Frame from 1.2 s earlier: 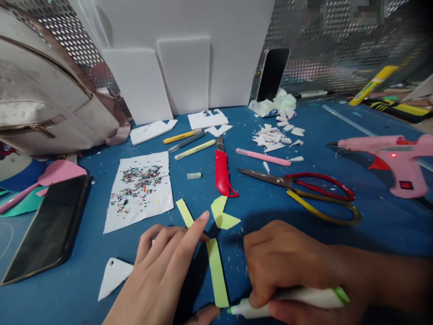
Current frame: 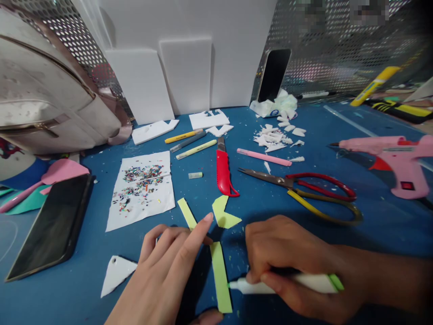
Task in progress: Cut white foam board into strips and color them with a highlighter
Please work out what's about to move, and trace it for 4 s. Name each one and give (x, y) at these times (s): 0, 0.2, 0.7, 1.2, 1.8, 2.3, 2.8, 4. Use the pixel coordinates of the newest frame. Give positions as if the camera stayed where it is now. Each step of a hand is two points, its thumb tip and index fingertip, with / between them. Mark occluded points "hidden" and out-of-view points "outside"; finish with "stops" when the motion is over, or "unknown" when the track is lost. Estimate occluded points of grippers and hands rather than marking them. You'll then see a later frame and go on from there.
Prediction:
white highlighter with green tip: (286, 284) (287, 291) (272, 265) (269, 262) (272, 283) (286, 260) (297, 267) (306, 236)
green-colored foam strip: (221, 277) (220, 277) (220, 277) (221, 277) (220, 276) (221, 276) (206, 215) (209, 221)
white foam strip: hidden hidden hidden hidden hidden hidden (159, 308) (230, 311)
left hand: (213, 287)/(207, 219) (212, 286)/(208, 219) (214, 287)/(208, 219) (212, 287)/(208, 220) (216, 289)/(208, 220) (214, 287)/(207, 217) (203, 226)/(197, 170) outside/(226, 265)
right hand: (264, 271)/(263, 287) (264, 274)/(262, 288) (253, 269)/(254, 277) (251, 277)/(248, 276) (255, 307)/(248, 288) (267, 256)/(260, 265) (276, 253)/(273, 264) (293, 210)/(274, 233)

